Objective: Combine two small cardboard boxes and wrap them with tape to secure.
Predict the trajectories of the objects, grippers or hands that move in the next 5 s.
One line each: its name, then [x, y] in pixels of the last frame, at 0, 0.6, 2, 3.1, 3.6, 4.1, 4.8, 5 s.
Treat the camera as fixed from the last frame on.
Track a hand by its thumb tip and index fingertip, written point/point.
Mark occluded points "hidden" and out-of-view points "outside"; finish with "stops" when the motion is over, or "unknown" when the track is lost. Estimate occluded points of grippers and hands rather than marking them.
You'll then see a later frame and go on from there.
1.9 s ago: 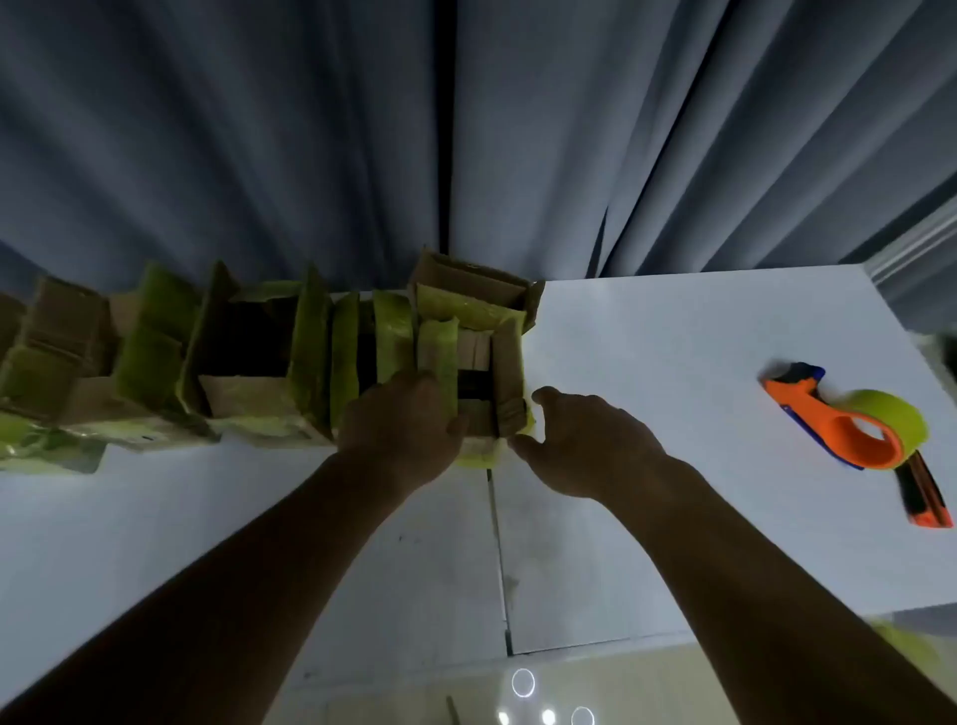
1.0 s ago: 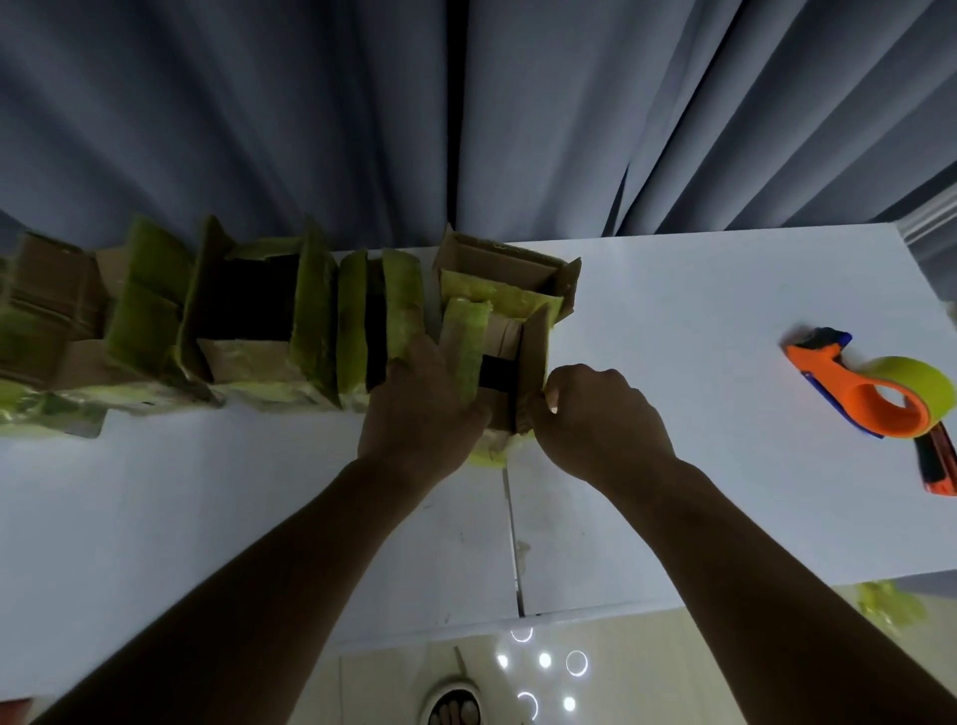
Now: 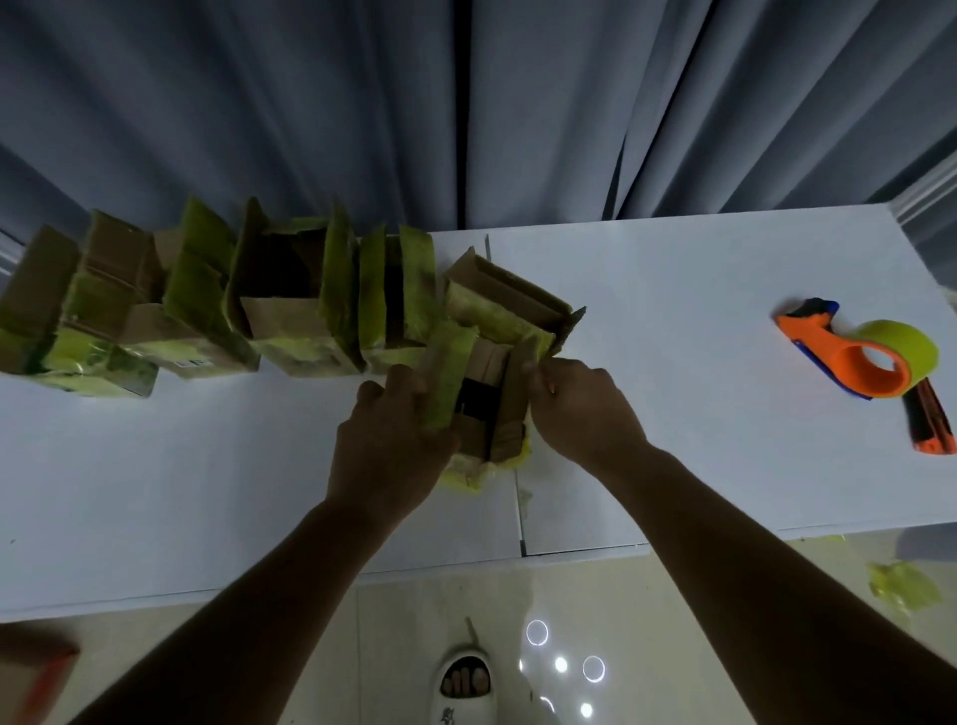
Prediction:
small cardboard box covered in yellow tape: [476, 404] [449, 397] [702, 488] [804, 432] [824, 406] [844, 383] [874, 385] [884, 379]
open cardboard box with yellow-taped flaps: [505, 306] [487, 306] [495, 284] stops
orange and blue tape dispenser with yellow tape: [858, 351] [858, 351] [858, 351] [858, 351] [858, 351] [856, 348] outside outside
left hand: [452, 431]/[424, 383] [420, 434]/[397, 387] [665, 527]/[598, 452] [769, 481]/[697, 397] [814, 459]/[717, 402] [844, 429]/[755, 402] [883, 444]/[811, 416] [898, 436]/[804, 398]
right hand: [528, 358]/[539, 403] [549, 319]/[540, 321] [738, 444]/[676, 425] [760, 416]/[743, 403] [796, 395]/[773, 396] [892, 374]/[944, 333] outside outside

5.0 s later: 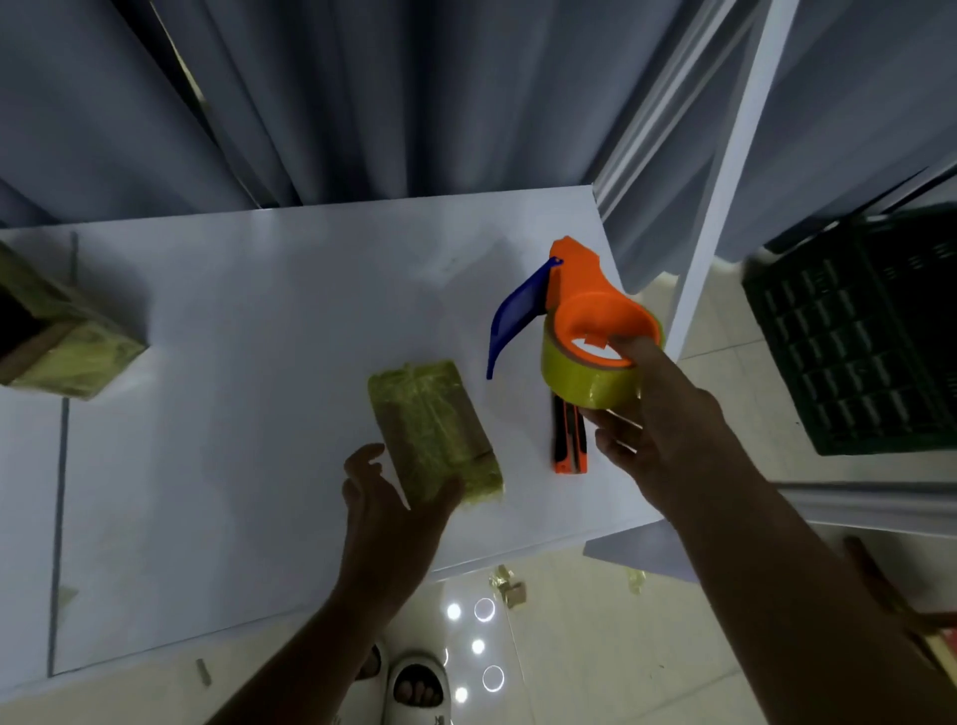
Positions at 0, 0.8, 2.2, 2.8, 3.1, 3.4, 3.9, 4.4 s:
small cardboard box covered in yellow tape: [435, 432] [374, 409] stops
orange and blue tape dispenser with yellow tape: [583, 326] [517, 388] [441, 537] [424, 537] [425, 525] [423, 518] [430, 484] [437, 451]
left hand: [463, 490]/[388, 446] [509, 384]/[481, 380] [392, 432]/[393, 400] [371, 406]/[382, 405] [376, 393]/[392, 408] [372, 391]/[389, 395] [386, 367]/[390, 382] [400, 349]/[396, 364]
right hand: [613, 332]/[613, 358] [524, 492]/[584, 400] [440, 628]/[478, 502] [412, 635]/[455, 534] [414, 623]/[455, 516] [412, 610]/[452, 507] [413, 508]/[426, 473] [442, 424]/[456, 456]

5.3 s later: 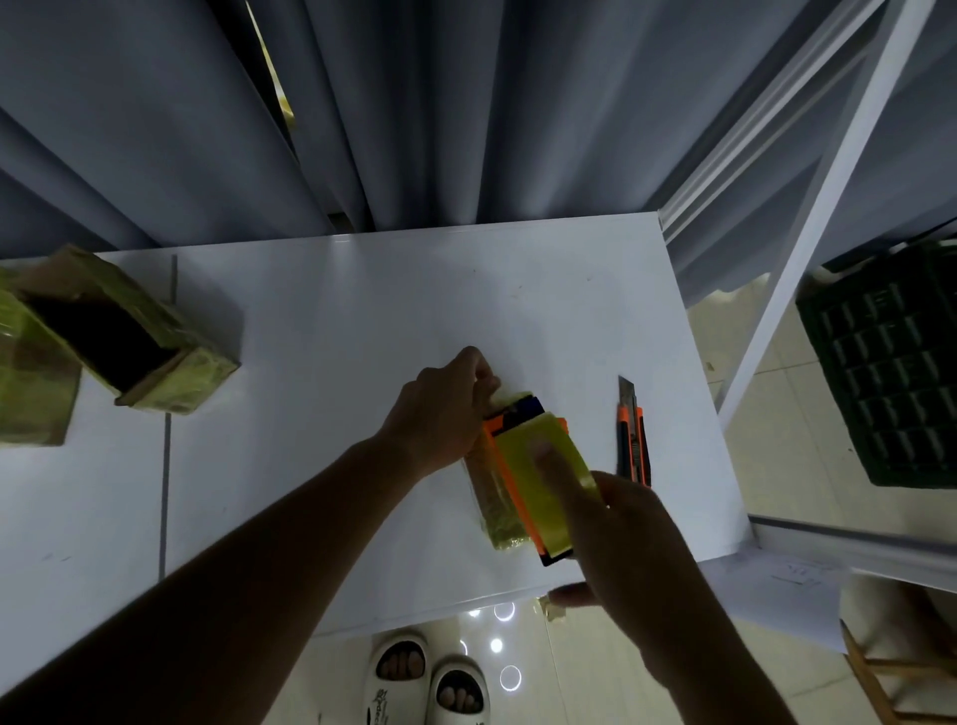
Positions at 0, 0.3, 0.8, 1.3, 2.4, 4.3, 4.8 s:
small cardboard box covered in yellow tape: [498, 475] [489, 478] [499, 455] [504, 431] [533, 454] [548, 461] [548, 461]
orange and blue tape dispenser with yellow tape: [538, 478] [532, 485] [543, 493] [539, 493] [537, 552] [539, 554] [542, 565]
left hand: [494, 372]/[485, 384] [495, 375]/[485, 384] [497, 382]/[484, 397] [494, 393]/[488, 410] [490, 421]/[493, 422] [498, 433]/[499, 446] unknown
right hand: [546, 448]/[552, 503] [535, 521]/[541, 468] [557, 486]/[543, 484] [563, 482]/[552, 488] [561, 644]/[551, 608] [539, 554]/[538, 618] unknown

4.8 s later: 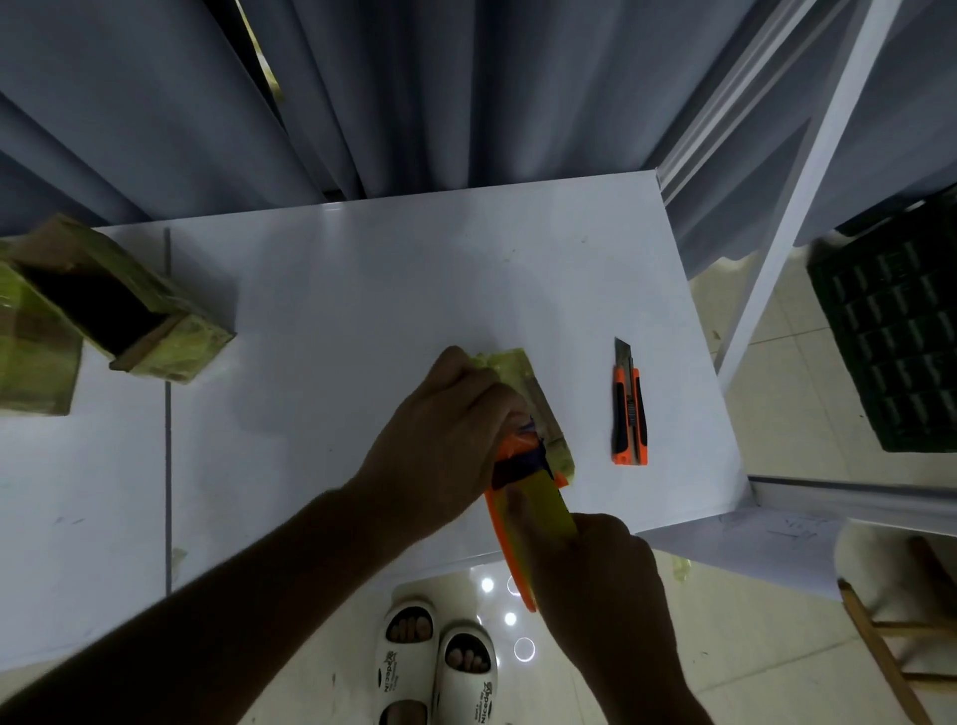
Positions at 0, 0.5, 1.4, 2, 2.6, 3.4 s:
orange and blue tape dispenser with yellow tape: [525, 511] [530, 522] [538, 461] [538, 454] [551, 485] [587, 477]

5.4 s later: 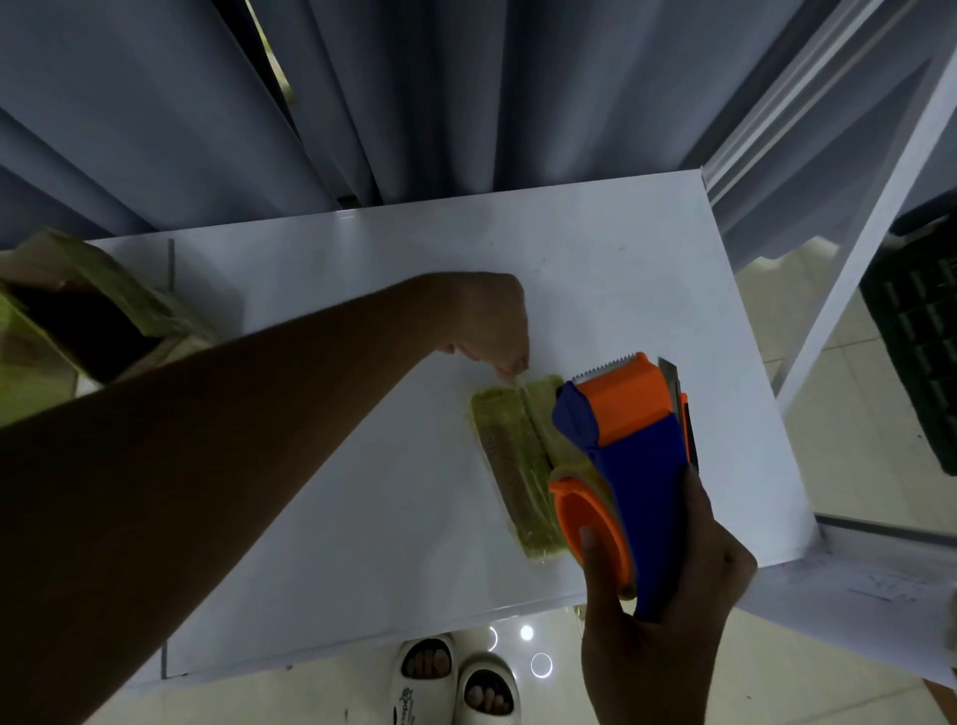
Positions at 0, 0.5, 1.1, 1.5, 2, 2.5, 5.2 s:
small cardboard box covered in yellow tape: [526, 463] [515, 466] [528, 478] [526, 477] [530, 488] [535, 485] [562, 509]
orange and blue tape dispenser with yellow tape: hidden [594, 484] [599, 481] [586, 482] [608, 552] [618, 595] outside
left hand: [515, 364]/[514, 359] [514, 370]/[512, 367] [511, 405]/[525, 390] [514, 411]/[534, 409] [516, 411]/[525, 397] [518, 411]/[532, 393] [543, 598]/[607, 513]

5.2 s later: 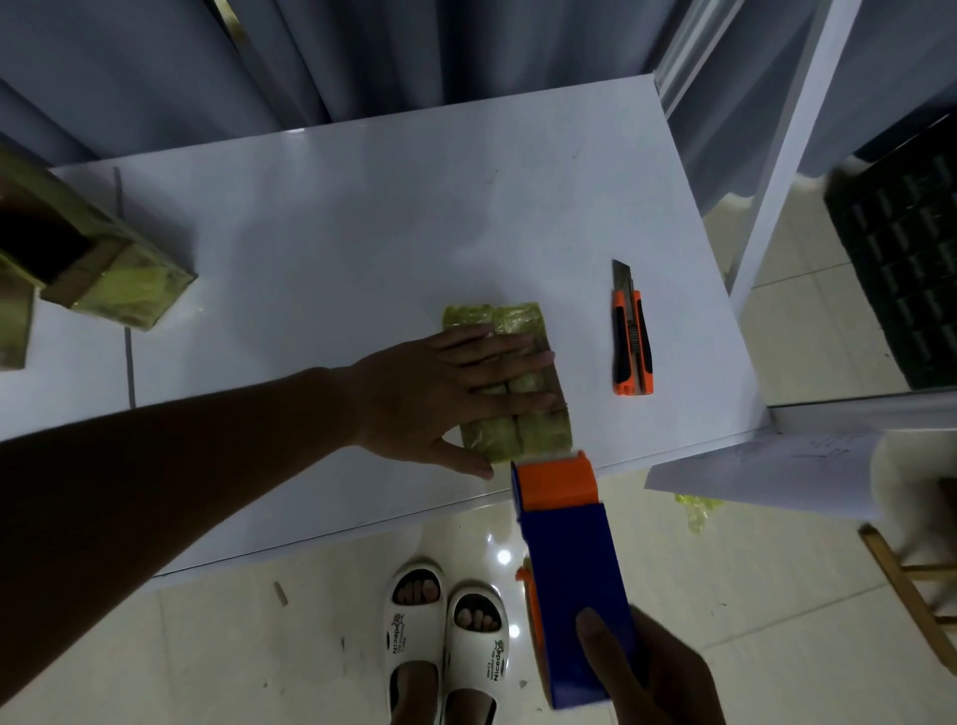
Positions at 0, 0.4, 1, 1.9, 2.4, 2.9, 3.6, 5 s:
small cardboard box covered in yellow tape: [508, 383] [509, 384] [509, 385] [511, 374] [509, 369] [511, 371] [439, 375] [402, 355]
orange and blue tape dispenser with yellow tape: [571, 576] [582, 583] [596, 593] [655, 543] [662, 501] [661, 522] [587, 494] [455, 454]

